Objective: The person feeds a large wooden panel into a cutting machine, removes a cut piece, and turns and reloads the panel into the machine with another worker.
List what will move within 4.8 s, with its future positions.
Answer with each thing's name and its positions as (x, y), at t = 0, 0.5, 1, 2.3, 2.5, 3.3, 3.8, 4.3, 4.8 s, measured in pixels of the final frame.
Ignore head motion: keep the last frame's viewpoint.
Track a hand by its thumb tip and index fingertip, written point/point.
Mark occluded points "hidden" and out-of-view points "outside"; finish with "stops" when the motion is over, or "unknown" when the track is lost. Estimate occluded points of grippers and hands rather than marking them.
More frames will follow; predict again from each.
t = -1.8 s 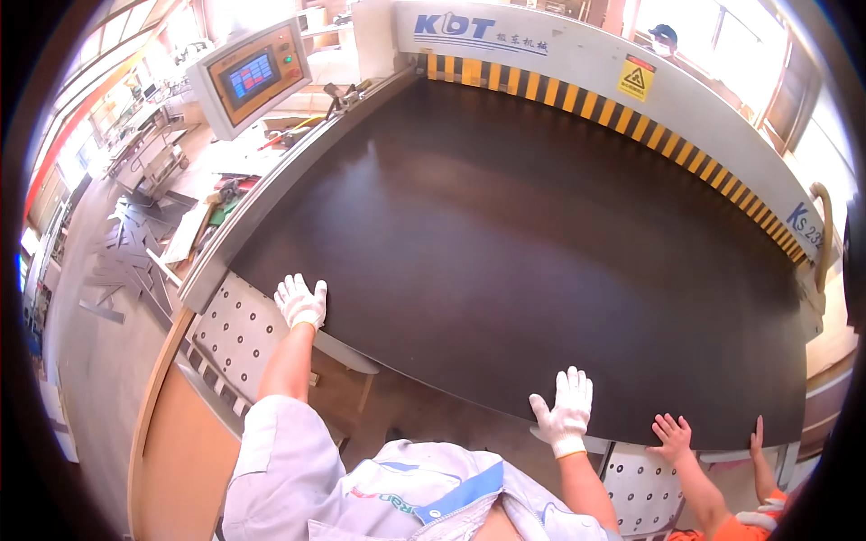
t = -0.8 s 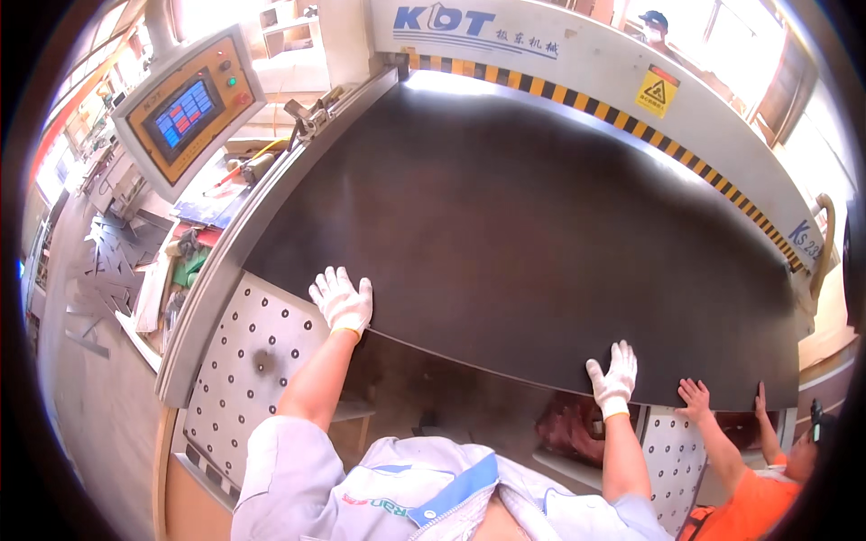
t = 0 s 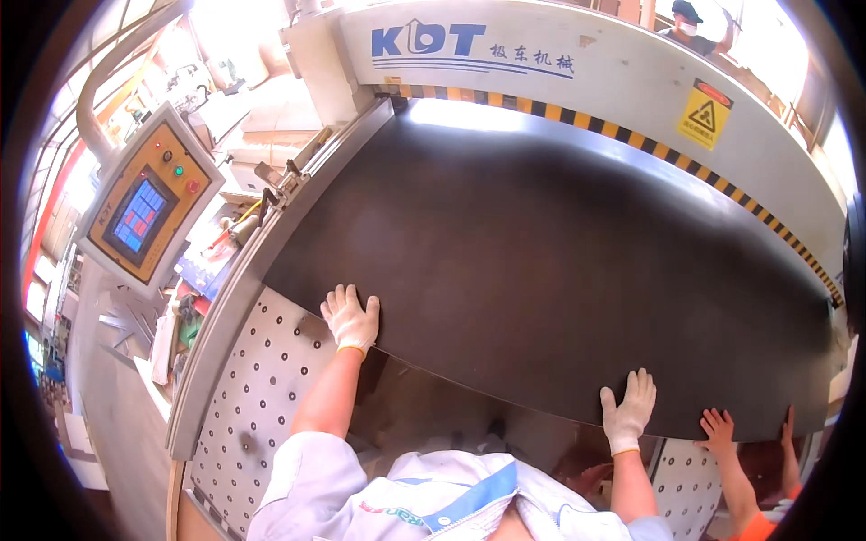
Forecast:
large dark wooden panel: (548, 264) (545, 226) (534, 215) (580, 235) (610, 255) (603, 258) (535, 231) (487, 225) (494, 230)
left hand: (374, 300)/(350, 287) (394, 261)/(369, 250) (395, 255)/(368, 244) (208, 186)/(191, 170) (321, 232)/(311, 204) (393, 269)/(381, 249) (400, 270)/(386, 249) stops
right hand: (607, 394)/(635, 373) (622, 347)/(645, 327) (626, 345)/(645, 327) (607, 325)/(632, 328) (616, 331)/(641, 335) (614, 336)/(639, 340) (622, 335)/(642, 339) (631, 337)/(651, 341) (631, 339)/(650, 343)

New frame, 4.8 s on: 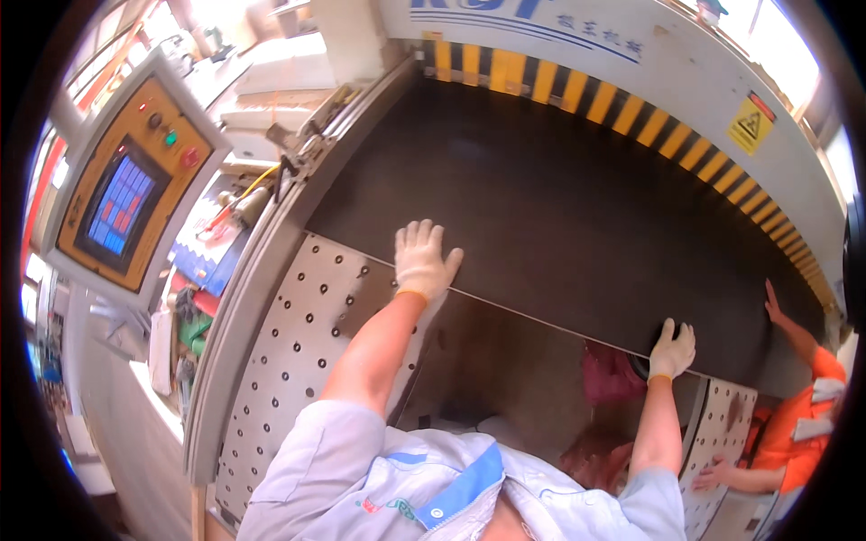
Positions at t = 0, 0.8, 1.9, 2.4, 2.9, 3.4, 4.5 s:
large dark wooden panel: (555, 210) (596, 218) stops

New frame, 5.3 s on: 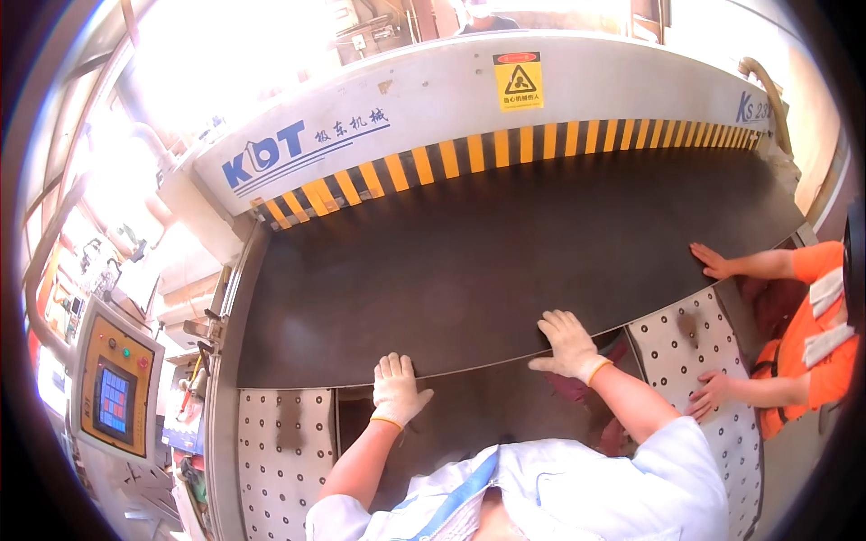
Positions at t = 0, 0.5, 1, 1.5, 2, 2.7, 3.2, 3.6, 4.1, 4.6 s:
large dark wooden panel: (487, 250) (439, 274) (450, 276) (448, 271) (446, 275) (451, 277) (449, 263) (438, 244) (420, 221) (415, 208)
left hand: (430, 391)/(403, 357) (419, 374)/(407, 352) (430, 374)/(411, 341) (426, 368)/(413, 339) (419, 361)/(416, 352) (424, 393)/(418, 373) (358, 361)/(334, 352) (356, 321)/(334, 314) (359, 276)/(339, 270) (362, 245)/(344, 240)
right hand: (537, 359)/(546, 318) (583, 331)/(577, 302) (588, 329)/(583, 299) (588, 328)/(582, 297) (589, 326)/(580, 300) (600, 353)/(593, 327) (568, 335)/(581, 308) (552, 286)/(571, 265) (534, 240)/(551, 222) (527, 213)/(543, 198)

